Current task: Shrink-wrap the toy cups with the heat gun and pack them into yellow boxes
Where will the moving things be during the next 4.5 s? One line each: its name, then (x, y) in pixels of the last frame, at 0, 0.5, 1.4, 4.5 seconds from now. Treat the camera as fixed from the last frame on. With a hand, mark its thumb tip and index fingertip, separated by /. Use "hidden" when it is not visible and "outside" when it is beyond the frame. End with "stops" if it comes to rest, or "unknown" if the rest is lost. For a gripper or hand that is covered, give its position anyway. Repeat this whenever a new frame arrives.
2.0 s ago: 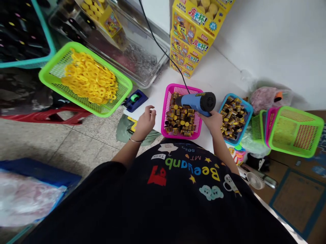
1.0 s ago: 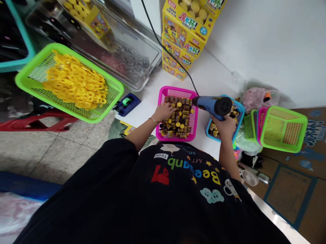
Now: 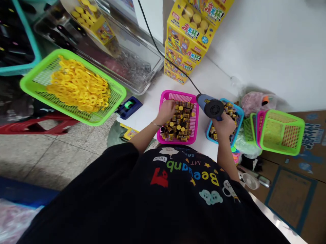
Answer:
blue heat gun: (210, 107) (219, 109) (222, 104) (206, 122)
left hand: (174, 107)/(174, 104) (177, 115)/(177, 112) (176, 116)/(176, 115) (155, 136)/(151, 134)
right hand: (213, 116)/(217, 113) (218, 118)/(224, 120) (225, 113)/(232, 111) (209, 131)/(215, 129)

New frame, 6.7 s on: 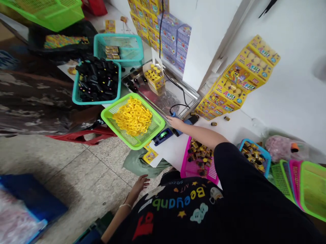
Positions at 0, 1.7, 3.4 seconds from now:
left hand: (147, 176)/(148, 176) (176, 119)/(170, 116) (174, 117)/(164, 114)
right hand: (177, 129)/(174, 130) (188, 117)/(190, 115) (212, 124)/(213, 123)

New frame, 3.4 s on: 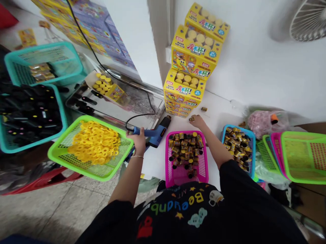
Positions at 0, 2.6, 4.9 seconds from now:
pink basket of toy cups: (186, 157) (188, 162) (199, 142)
thick stack of flat yellow boxes: (142, 172) (142, 172) (147, 165)
left hand: (142, 128)/(129, 129) (177, 179)/(174, 178) (150, 176)/(148, 176)
right hand: (188, 122)/(190, 120) (217, 204)/(215, 198) unknown

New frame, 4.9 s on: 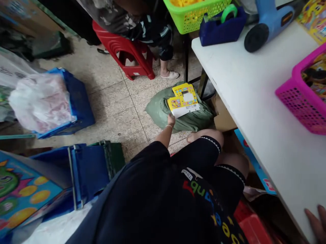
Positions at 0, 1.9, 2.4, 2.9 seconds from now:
thick stack of flat yellow boxes: (183, 100) (185, 93) (160, 121) (308, 223)
left hand: (176, 115)/(173, 115) (187, 99)/(183, 98) (167, 128)/(158, 103) (239, 228)/(235, 150)

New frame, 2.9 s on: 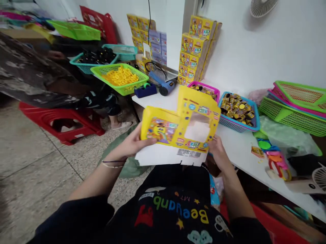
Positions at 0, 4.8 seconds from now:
thick stack of flat yellow boxes: (179, 129) (257, 114)
left hand: (157, 139)/(154, 122) (255, 108)/(260, 106)

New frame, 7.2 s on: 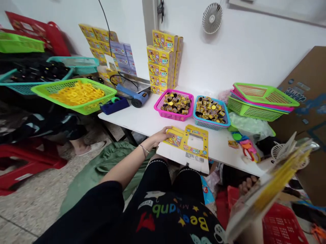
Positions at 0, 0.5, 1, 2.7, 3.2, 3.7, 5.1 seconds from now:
pink basket of toy cups: (175, 105) (175, 105) (175, 105) (175, 105) (175, 105) (168, 102) (155, 102)
blue basket of toy cups: (211, 112) (211, 112) (211, 112) (207, 110) (206, 107) hidden (204, 107)
thick stack of flat yellow boxes: hidden (210, 155) (145, 153) hidden (98, 157) stops
thin bunch of flat yellow boxes: (186, 146) (182, 136) (182, 139) stops
left hand: (179, 135)/(173, 130) (173, 134)/(174, 133) (109, 174)/(109, 164) unknown

